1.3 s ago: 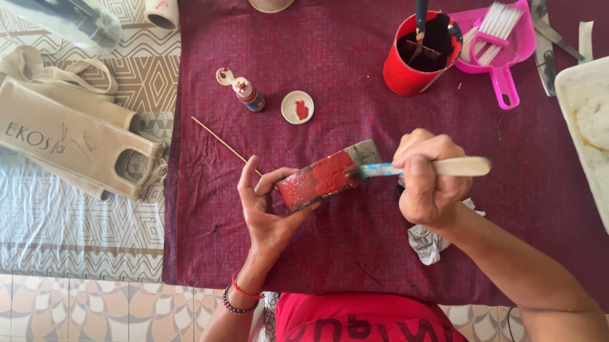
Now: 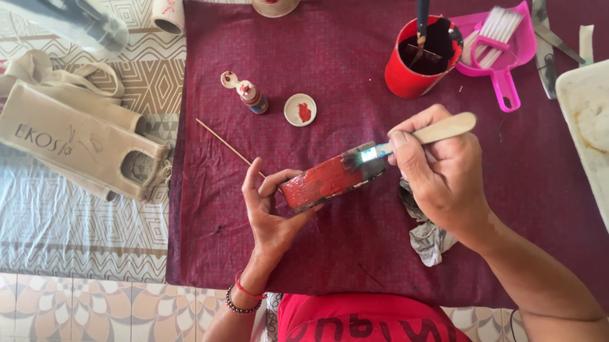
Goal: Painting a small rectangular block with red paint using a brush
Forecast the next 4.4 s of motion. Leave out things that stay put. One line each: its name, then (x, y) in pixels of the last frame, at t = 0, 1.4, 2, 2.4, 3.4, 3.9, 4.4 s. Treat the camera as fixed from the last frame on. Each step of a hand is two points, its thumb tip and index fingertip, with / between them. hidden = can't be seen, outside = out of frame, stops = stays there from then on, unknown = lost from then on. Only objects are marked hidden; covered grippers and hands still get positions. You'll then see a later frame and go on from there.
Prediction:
paintbrush with pale wooden handle: (409, 142) (416, 121) (412, 137) (379, 187) (419, 166) (419, 162) (429, 146)
right hand: (399, 133)/(395, 144) (407, 114)/(404, 124) (408, 142)/(394, 137) (361, 197)/(352, 185) (408, 154)/(396, 165) (410, 149)/(397, 165) (427, 127)/(408, 153)

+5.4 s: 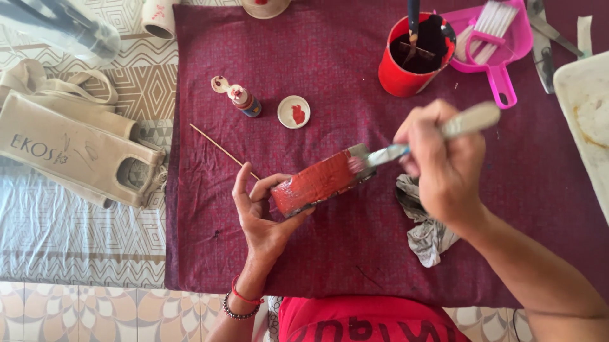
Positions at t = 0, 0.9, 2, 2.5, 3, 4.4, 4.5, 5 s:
paintbrush with pale wooden handle: (423, 140) (423, 127) (409, 119) (409, 179) (438, 194) (438, 191) (431, 200) (429, 161)
right hand: (420, 118)/(408, 147) (416, 110)/(405, 135) (403, 105)/(396, 124) (386, 184)/(388, 166) (432, 188)/(419, 188) (429, 183)/(420, 185) (415, 197)/(408, 198) (427, 161)/(417, 159)

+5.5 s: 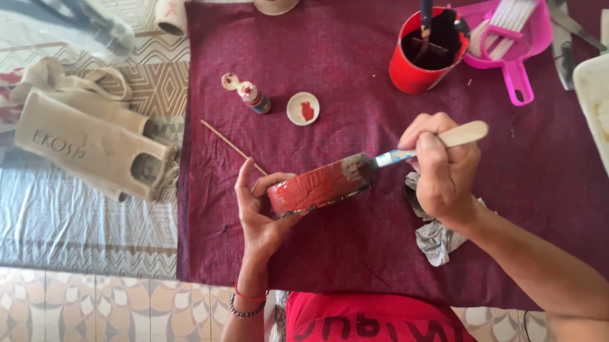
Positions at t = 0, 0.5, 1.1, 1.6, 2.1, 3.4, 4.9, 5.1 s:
red and gray block: (320, 185) (322, 183) (331, 181) (335, 182) (337, 188) (328, 183) (346, 169) (343, 169)
paintbrush with pale wooden handle: (422, 149) (421, 170) (447, 171) (414, 199) (383, 198) (406, 146) (334, 258) (408, 203)
left hand: (311, 212)/(249, 159) (308, 207)/(251, 159) (315, 208)/(257, 165) (321, 210)/(259, 171) (327, 217)/(264, 178) (323, 215)/(251, 169) (342, 200)/(268, 174) (339, 197)/(267, 172)
right hand: (425, 134)/(405, 150) (420, 153)/(408, 167) (449, 160)/(441, 171) (404, 192)/(398, 187) (372, 194)/(364, 189) (404, 136)/(387, 143) (323, 271)/(321, 251) (401, 205)/(404, 182)

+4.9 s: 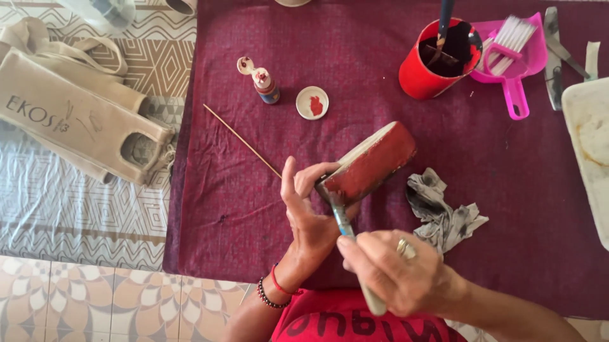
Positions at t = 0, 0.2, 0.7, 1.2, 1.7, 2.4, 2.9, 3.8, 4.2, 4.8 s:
red and gray block: (367, 163) (364, 163) (370, 165) (371, 167) (370, 167) (363, 168) (357, 170) (345, 173) (332, 176) (337, 185)
paintbrush with pale wooden handle: (355, 250) (432, 199) (413, 207) (407, 216) (379, 250) (446, 195) (447, 197) (404, 127) (380, 134) (386, 137)
left hand: (357, 195)/(289, 161) (355, 192)/(289, 160) (361, 193)/(294, 161) (360, 196)/(295, 164) (352, 196)/(291, 165) (355, 197)/(283, 165) (350, 198)/(278, 168) (336, 207)/(254, 162) (321, 205)/(270, 155) (324, 212)/(318, 128)
right hand: (343, 263)/(342, 243) (425, 200)/(429, 179) (406, 212)/(404, 192) (403, 224)/(391, 201) (380, 256)/(361, 238) (453, 202)/(439, 187) (455, 202)/(430, 214) (377, 184)/(393, 129) (356, 194)/(374, 129) (350, 203)/(379, 139)

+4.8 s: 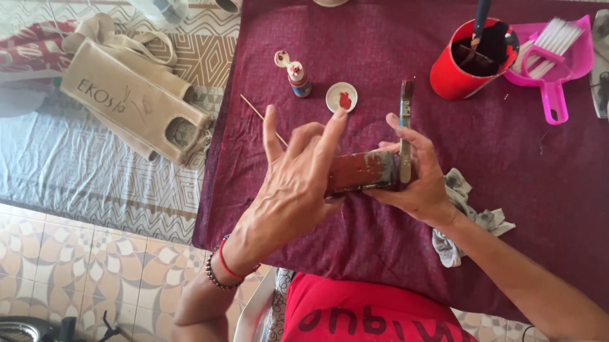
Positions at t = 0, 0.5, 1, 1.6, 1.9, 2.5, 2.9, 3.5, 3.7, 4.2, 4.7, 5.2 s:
red and gray block: (354, 173) (365, 176) (367, 163) (352, 163) (356, 162) (358, 160) (356, 165) (359, 161) stops
paintbrush with pale wooden handle: (405, 131) (425, 138) (454, 91) (302, 48) (301, 46) (414, 121) (387, 150) (403, 122) (416, 71) (378, 36) (418, 25) (474, 132)
small flip-top bottle of red paint: (299, 80) (299, 80) (299, 80) (299, 80) (301, 68) (388, 132) (383, 148) (384, 134) (403, 109) (361, 59) (357, 58) (357, 58)
left hand: (339, 198)/(338, 114) (342, 187)/(336, 115) (348, 185)/(316, 109) (334, 186)/(301, 118) (342, 184)/(302, 112) (344, 182)/(300, 112) (347, 182)/(299, 114) (347, 184)/(299, 113) (347, 183)/(299, 112) (348, 183)/(300, 114) (345, 182)/(298, 112) (348, 177)/(299, 113)
right hand: (366, 194)/(397, 133) (373, 192)/(416, 147) (413, 189)/(444, 95) (300, 105)/(281, 57) (295, 86)/(290, 67) (377, 111)/(378, 105) (367, 133)/(364, 132) (374, 115)/(376, 115) (387, 128)/(390, 95) (346, 77)/(356, 55) (378, 71)/(393, 17) (458, 174)/(440, 140)

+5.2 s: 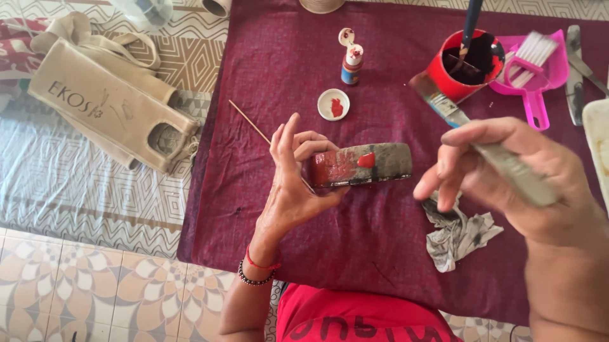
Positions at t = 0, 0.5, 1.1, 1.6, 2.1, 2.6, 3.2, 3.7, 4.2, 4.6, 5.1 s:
paintbrush with pale wooden handle: (483, 140) (475, 166) (432, 144) (437, 155) (435, 171) (449, 174) (452, 151) (457, 136) (444, 133) (455, 162) (459, 187)
right hand: (468, 182)/(449, 147) (488, 150)/(451, 132) (445, 126)/(464, 118) (445, 139)/(465, 135) (442, 161)/(463, 159) (456, 162)/(478, 160) (459, 140)/(484, 138) (468, 114)/(488, 116) (454, 113)/(470, 110) (466, 146)/(485, 146) (472, 180)/(493, 183)

